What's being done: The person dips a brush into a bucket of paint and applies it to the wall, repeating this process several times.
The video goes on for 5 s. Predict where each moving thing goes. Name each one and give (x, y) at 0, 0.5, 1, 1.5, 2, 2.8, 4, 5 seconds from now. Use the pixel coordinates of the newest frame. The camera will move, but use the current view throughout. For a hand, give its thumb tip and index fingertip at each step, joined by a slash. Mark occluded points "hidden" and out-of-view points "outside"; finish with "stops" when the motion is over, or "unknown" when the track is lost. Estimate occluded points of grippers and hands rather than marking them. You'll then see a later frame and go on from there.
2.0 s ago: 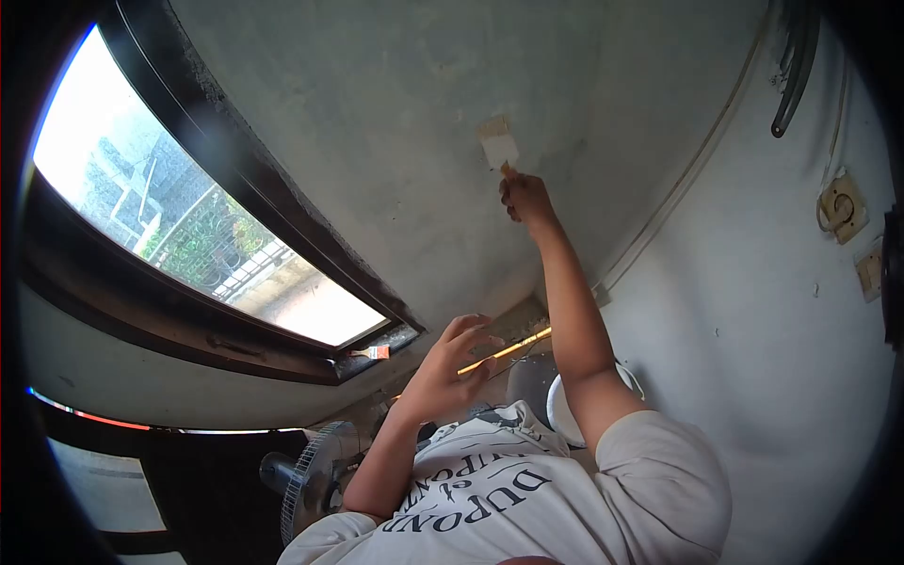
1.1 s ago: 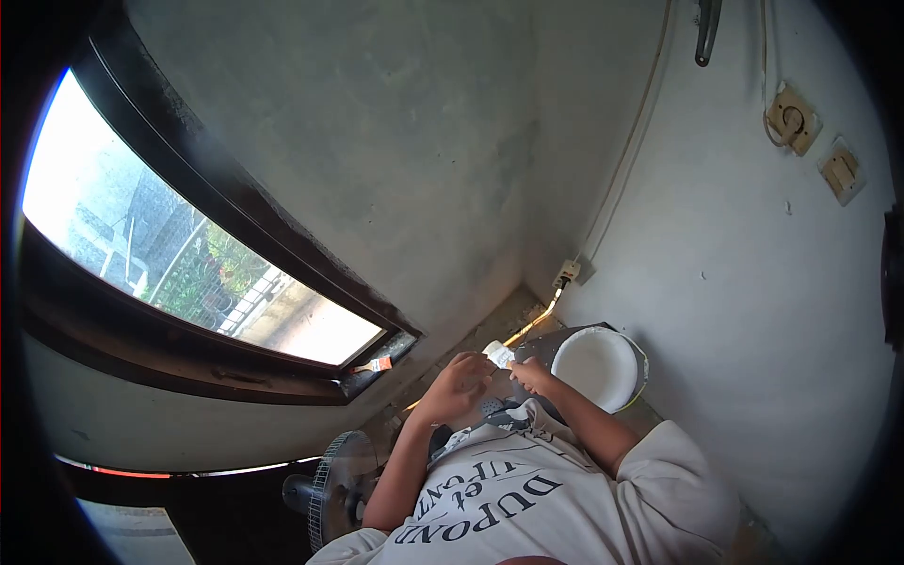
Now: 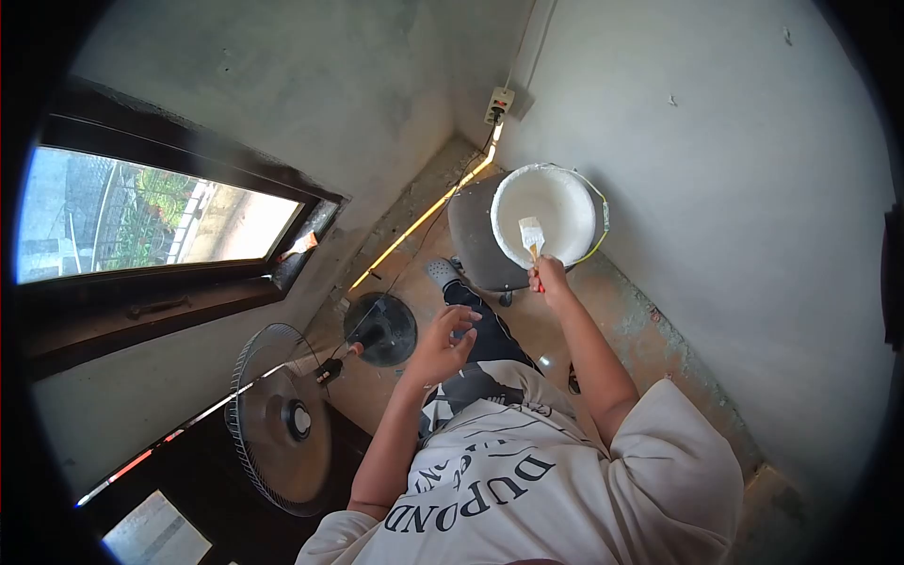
paintbrush with white-coated head and yellow-red handle: (534, 246) (530, 222) (523, 224) (514, 246) (515, 247) (511, 241) (420, 240) (387, 177)
left hand: (474, 333)/(475, 315) (490, 329)/(492, 313) (484, 327)/(486, 309) (490, 323)/(492, 306) (494, 330)/(496, 314) (497, 339)/(497, 323) (452, 359)/(452, 334) (334, 309)/(333, 290)
right hand: (533, 261)/(530, 264) (530, 226)/(530, 229) (524, 237)/(528, 232) (517, 246)/(520, 243) (524, 250)/(523, 248) (519, 247)/(518, 253) (448, 262)/(440, 259) (408, 192)/(401, 194)

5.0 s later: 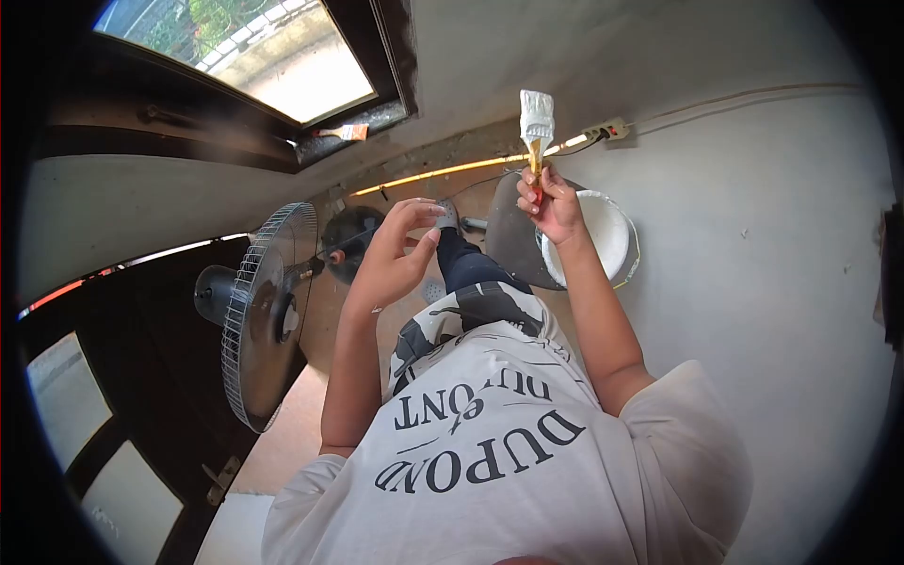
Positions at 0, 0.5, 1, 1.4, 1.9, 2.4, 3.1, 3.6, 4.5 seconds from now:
paintbrush with white-coated head and yellow-red handle: (537, 143) (524, 176) (512, 205) (507, 224) (526, 247) (528, 240) outside hidden hidden
left hand: (435, 235)/(442, 215) (438, 251)/(442, 233) (413, 280)/(413, 261) (406, 301)/(407, 283) (460, 395)/(478, 373) (470, 333)/(478, 308) outside unknown

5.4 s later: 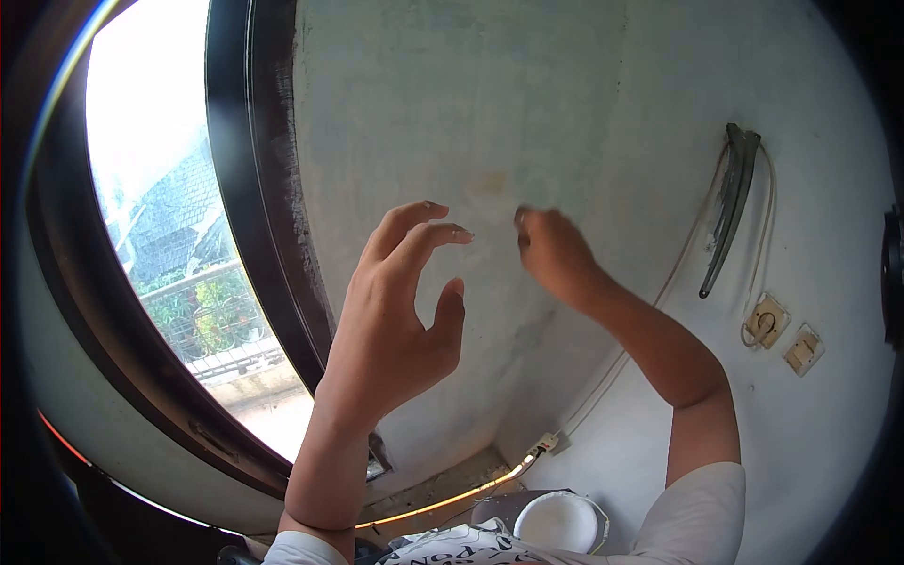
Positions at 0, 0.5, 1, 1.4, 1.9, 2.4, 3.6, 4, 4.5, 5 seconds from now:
paintbrush with white-coated head and yellow-red handle: (508, 209) (511, 90) (495, 162) (501, 283) (555, 28) (522, 238) (506, 293) (507, 275) (513, 166) (485, 325)
left hand: (448, 290)/(461, 244) (457, 285)/(478, 232) (435, 303)/(452, 246) (444, 330)/(461, 278) unknown
right hand: (529, 236)/(528, 234) (535, 92)/(541, 79) (502, 186)/(505, 194) (525, 297)/(523, 288) (577, 44)/(580, 35) (527, 262)/(529, 249) (513, 317)/(513, 304) (529, 270)/(521, 266) (536, 181)/(536, 186) (500, 333)/(499, 329)

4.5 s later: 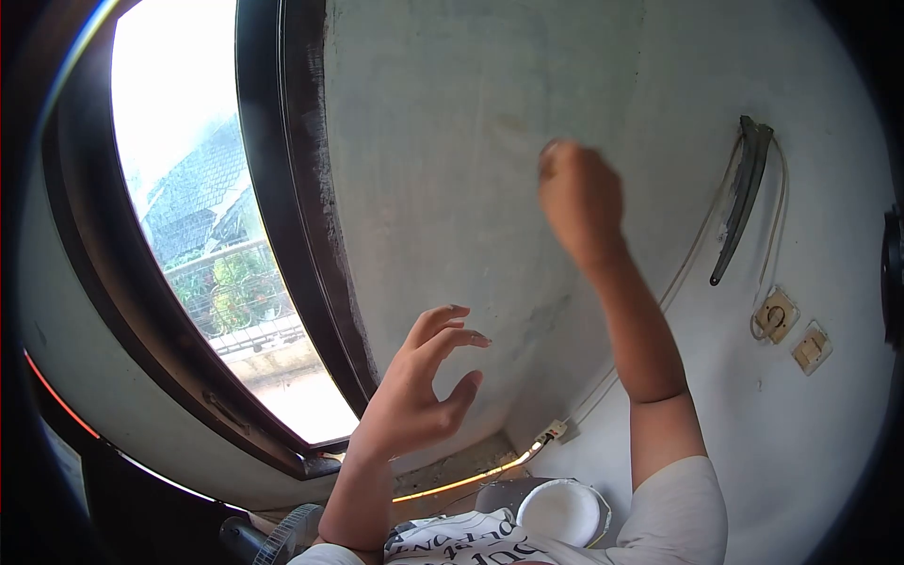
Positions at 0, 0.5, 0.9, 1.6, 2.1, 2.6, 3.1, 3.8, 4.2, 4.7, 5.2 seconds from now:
paintbrush with white-coated head and yellow-red handle: (531, 147) (501, 303) (519, 98) (487, 295) (539, 31) (507, 87) (539, 149) (545, 100) (542, 238) (569, 28) (542, 177)
left hand: (476, 380)/(488, 347) (469, 371)/(476, 340) (471, 372)/(482, 336) (451, 369)/(461, 334) (469, 329)/(484, 290) (445, 257)/(465, 209) (452, 221)/(479, 178) (474, 273)/(494, 231) (488, 291)/(505, 253) (502, 325)/(518, 292) (471, 346)/(487, 312)
right hand: (553, 162)/(553, 166) (515, 312)/(514, 308) (545, 100)/(547, 86) (512, 298)/(510, 301) (566, 27)/(561, 21) (516, 114)/(518, 120) (559, 146)/(558, 132) (554, 126)/(556, 134) (560, 256)/(561, 263) (582, 32)/(592, 23) (546, 203)/(548, 191)

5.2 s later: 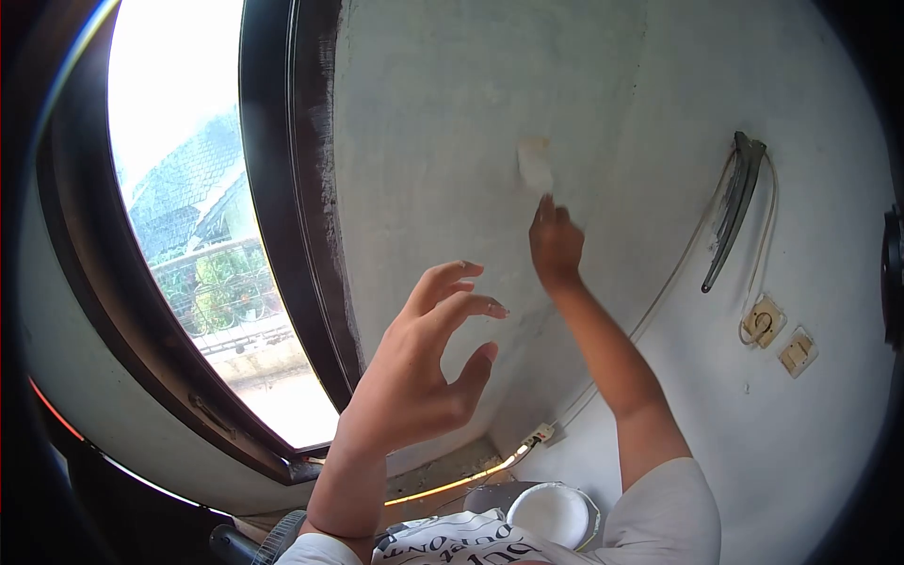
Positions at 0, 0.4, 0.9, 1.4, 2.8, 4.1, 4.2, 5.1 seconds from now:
paintbrush with white-coated head and yellow-red handle: (541, 184) (501, 343) (516, 265) (476, 355) (496, 324) (510, 233) (502, 274) (481, 484)
left hand: (483, 351)/(501, 316) (500, 404)/(514, 379) (470, 446)/(479, 425) (473, 443)/(483, 429) (480, 419)/(492, 403) (464, 414)/(475, 394) (461, 422)/(473, 403) (453, 491)/(459, 479)
right hand: (544, 210)/(546, 198) (508, 349)/(508, 349) (530, 260)/(515, 286) (476, 356)/(477, 383) (504, 332)/(505, 324) (519, 254)/(521, 249) (508, 290)/(509, 285) (484, 487)/(486, 499)

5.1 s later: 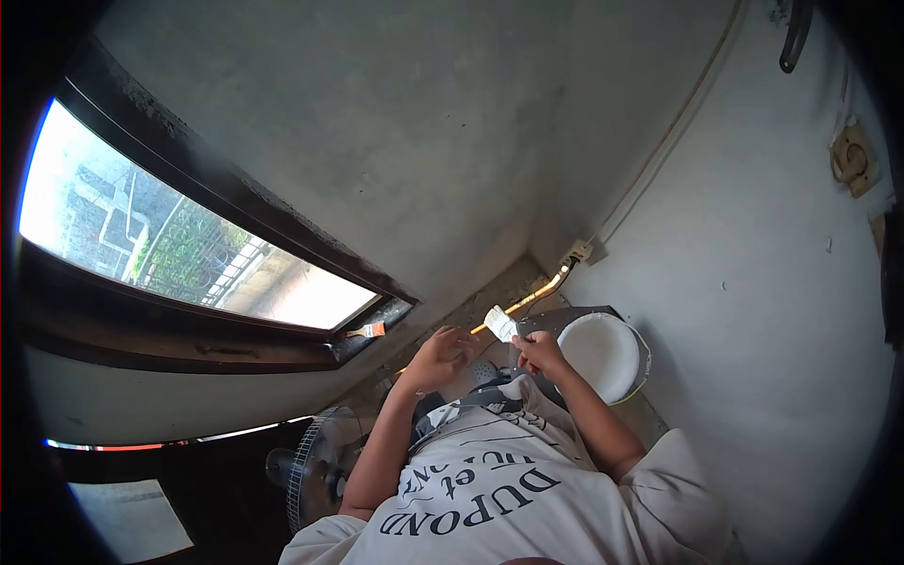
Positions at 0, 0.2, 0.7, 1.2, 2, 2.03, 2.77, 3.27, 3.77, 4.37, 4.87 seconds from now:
paintbrush with white-coated head and yellow-red handle: (510, 332) (510, 343) (543, 377) (585, 377) (578, 357) (577, 357) (564, 368) (566, 356) (564, 373) (573, 378) (564, 377)
left hand: (466, 356)/(473, 339) (468, 376)/(476, 360) (497, 416)/(500, 406) (534, 434)/(534, 422) (543, 446)/(542, 433) (544, 446)/(542, 434) (549, 445)/(547, 431) (552, 444)/(550, 429) (550, 444)/(548, 428) (550, 443)/(550, 427) (531, 423)/(532, 407)
right hand: (512, 337)/(518, 350) (512, 347)/(516, 360) (549, 380)/(543, 390) (587, 381)/(585, 381) (580, 358)/(581, 363) (578, 358)/(580, 362) (567, 366)/(567, 371) (568, 367)/(564, 368) (566, 376)/(564, 374) (578, 382)/(573, 382) (573, 393)/(569, 391)

